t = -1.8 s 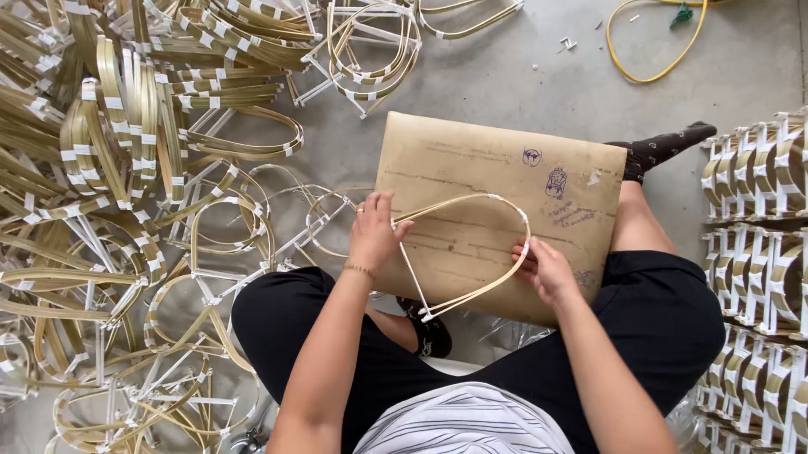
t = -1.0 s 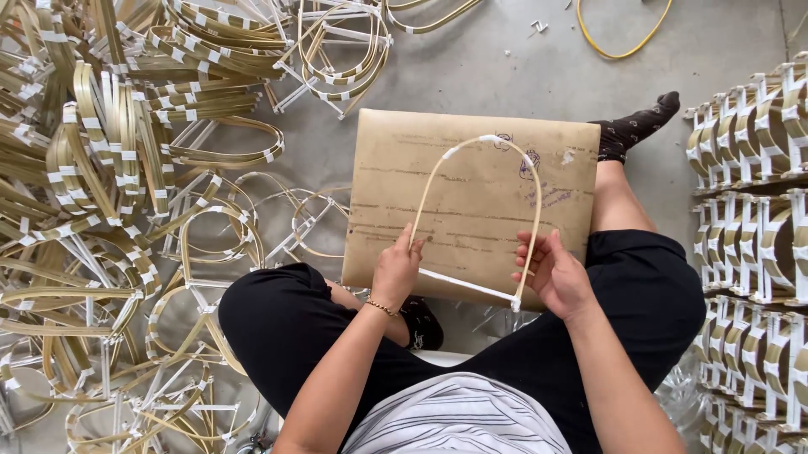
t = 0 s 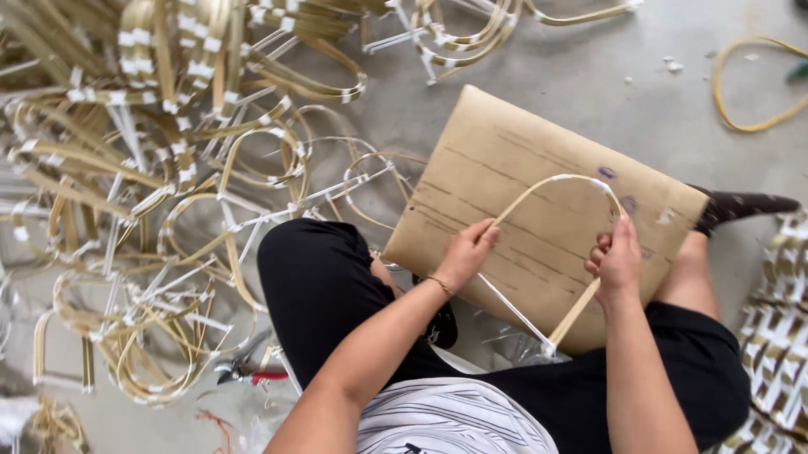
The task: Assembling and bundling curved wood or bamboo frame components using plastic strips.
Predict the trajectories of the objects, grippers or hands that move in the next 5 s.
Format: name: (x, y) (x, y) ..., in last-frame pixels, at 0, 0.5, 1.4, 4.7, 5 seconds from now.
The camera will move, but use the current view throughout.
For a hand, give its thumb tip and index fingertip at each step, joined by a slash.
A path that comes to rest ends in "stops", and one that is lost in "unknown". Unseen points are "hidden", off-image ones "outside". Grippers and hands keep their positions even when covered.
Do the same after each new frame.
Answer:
arched bamboo frame with white crossbar: (555, 255) (539, 232) (556, 234) stops
arched bamboo frame with white crossbar: hidden hidden (461, 105) (563, 245) (563, 245)
arched bamboo frame with white crossbar: hidden hidden hidden (340, 130) (373, 275)
left hand: (497, 229)/(497, 222) (378, 139)/(360, 131) (483, 227)/(484, 218) (313, 169)/(315, 149) (381, 180)/(415, 150)
right hand: (625, 219)/(612, 219) (606, 218)/(637, 199) (631, 236)/(609, 219) unknown

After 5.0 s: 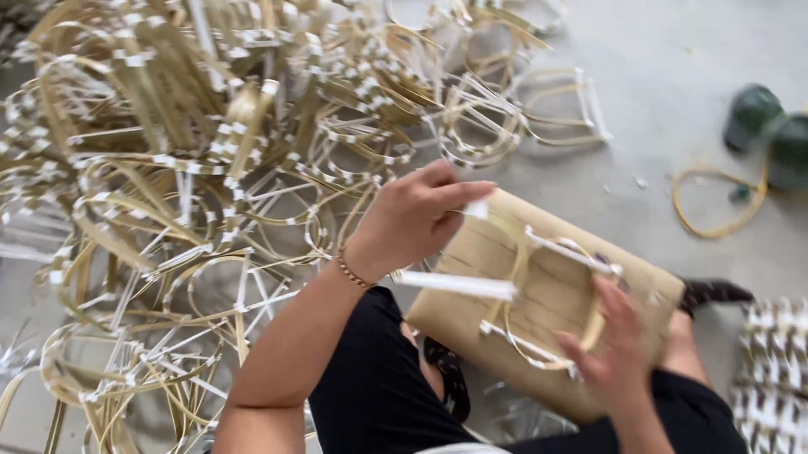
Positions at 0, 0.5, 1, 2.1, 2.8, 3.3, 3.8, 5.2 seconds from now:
arched bamboo frame with white crossbar: (457, 252) (553, 311) (562, 319) (543, 304) (535, 299) (535, 299) hidden hidden
arched bamboo frame with white crossbar: hidden (405, 235) (405, 235) (405, 235) (374, 229) (415, 175) (539, 285) (536, 306)
left hand: (451, 207)/(482, 185) (499, 307)/(493, 288) (504, 297)/(504, 296) (491, 295)/(489, 265) (391, 263)/(389, 261) (407, 195)/(399, 210) (453, 280)/(466, 299) (488, 294)/(482, 265)
right hand: (568, 334)/(601, 286) (579, 360)/(593, 339) (587, 371)/(607, 343) (572, 351)/(590, 330) (594, 354)/(614, 334) (587, 353)/(590, 335) (564, 344)/(577, 318) (570, 341)/(593, 316)

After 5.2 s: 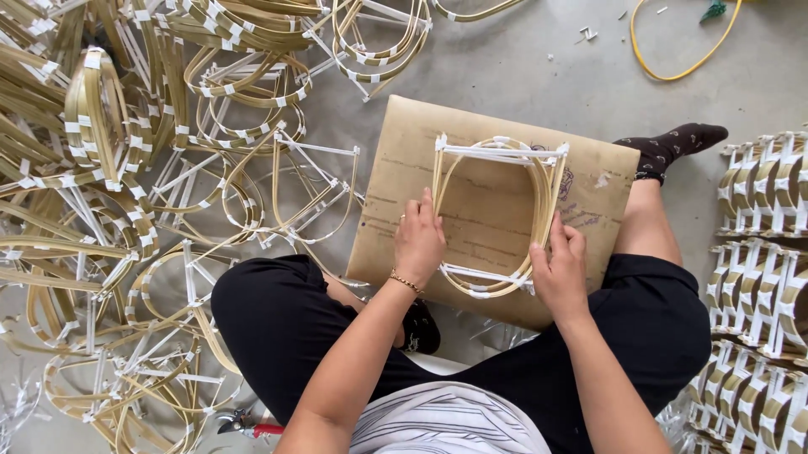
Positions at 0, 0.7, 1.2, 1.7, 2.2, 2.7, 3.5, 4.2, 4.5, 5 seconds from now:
arched bamboo frame with white crossbar: (495, 217) (511, 210) (511, 210) (511, 210) hidden hidden hidden hidden hidden hidden
arched bamboo frame with white crossbar: (313, 189) (313, 189) (304, 168) (437, 256) (506, 253) (501, 215) (508, 218) (508, 218) (508, 218) hidden
arched bamboo frame with white crossbar: hidden hidden hidden hidden hidden hidden (279, 174) (272, 141) (324, 233) (501, 226)
left hand: (439, 219)/(425, 189) (362, 178)/(356, 173) (333, 170)/(333, 168) (452, 233)/(422, 180) (418, 259)/(421, 227) (441, 229)/(429, 192) (390, 178)/(371, 159) (300, 142)/(307, 129) (398, 233)/(405, 212) (424, 253)/(425, 219)
right hand: (535, 247)/(557, 213) (562, 247)/(584, 216) (549, 258)/(567, 225) (501, 284)/(492, 256) (591, 286)/(575, 265) (554, 237)/(569, 207) (579, 236)/(604, 205) (572, 240)/(606, 213) (426, 268)/(450, 203) (552, 277)/(591, 238)

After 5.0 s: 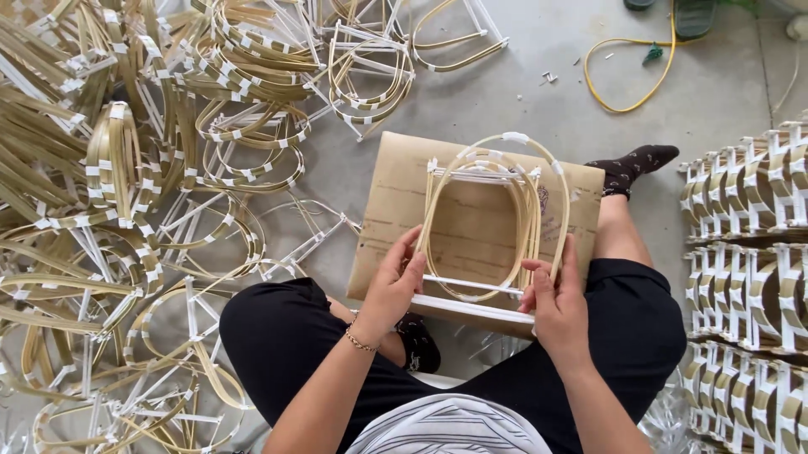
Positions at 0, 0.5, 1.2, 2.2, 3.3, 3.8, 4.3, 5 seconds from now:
arched bamboo frame with white crossbar: (490, 230) (500, 227) (561, 220) (493, 215) (505, 194) (505, 194) (505, 194) hidden
arched bamboo frame with white crossbar: hidden hidden hidden hidden hidden (227, 229) (395, 219) (483, 254)
left hand: (424, 257)/(423, 230) (445, 254)/(429, 218) (435, 216)/(432, 176) (441, 205)/(426, 176) (314, 267)/(315, 261) (243, 219)/(238, 230) (308, 188)/(330, 183) (411, 253)/(430, 225)
right hand: (540, 270)/(570, 234) (550, 266)/(562, 232) (641, 254)/(630, 228) (534, 253)/(557, 217) (591, 218)/(611, 201) (596, 230)/(609, 215) (461, 264)/(472, 218) (549, 273)/(567, 235)

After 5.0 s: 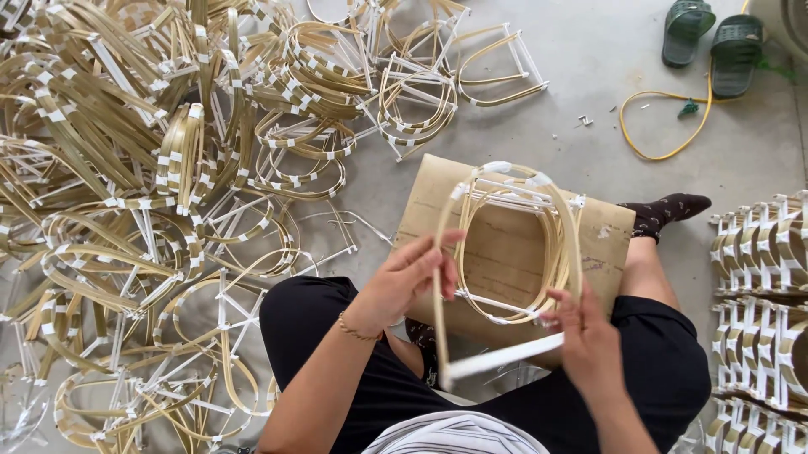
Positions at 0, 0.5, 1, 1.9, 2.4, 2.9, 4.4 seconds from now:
arched bamboo frame with white crossbar: (508, 275) (660, 333) (634, 408) (598, 414) (601, 403) (600, 403) (649, 361)
left hand: (444, 263)/(463, 241) (680, 376)/(672, 333) (650, 408)/(635, 395) (624, 421)/(591, 409) (617, 400)/(590, 392) (613, 392)/(581, 387) (553, 327)/(565, 296)
right hand: (570, 302)/(588, 269) (704, 420)/(664, 394) (643, 426)/(638, 420) (595, 427)/(584, 436) (607, 415)/(593, 421) (607, 412)/(593, 417) (693, 419)/(735, 390)

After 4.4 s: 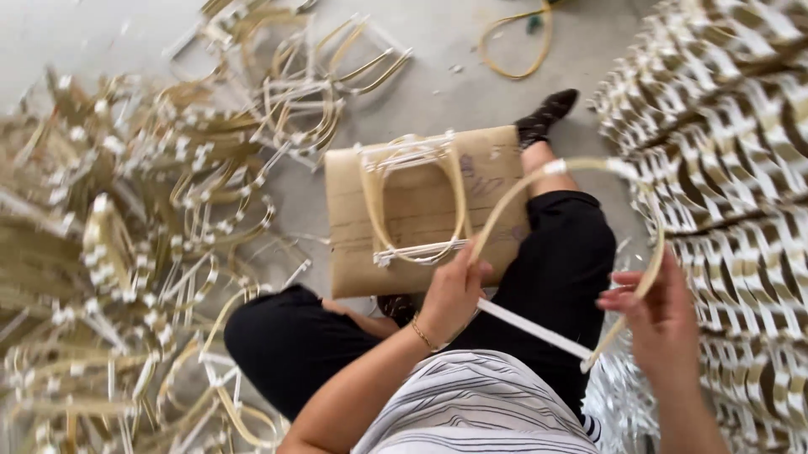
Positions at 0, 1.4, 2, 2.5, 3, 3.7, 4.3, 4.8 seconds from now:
arched bamboo frame with white crossbar: (566, 259) (417, 179) hidden hidden hidden hidden hidden hidden
arched bamboo frame with white crossbar: hidden hidden (296, 358) (126, 262) (398, 149) (424, 162) (417, 147) (417, 147)
arched bamboo frame with white crossbar: hidden hidden hidden hidden hidden hidden (277, 357) (333, 362)
left hand: (478, 265)/(478, 233) (363, 206)/(338, 182) (298, 354)/(285, 363) (107, 344)/(137, 339) (340, 188)/(317, 165) (378, 191)/(357, 170) (238, 293)/(231, 295) (361, 356)/(361, 359)
right hand: (618, 293)/(644, 251) (471, 189)/(479, 157) unknown

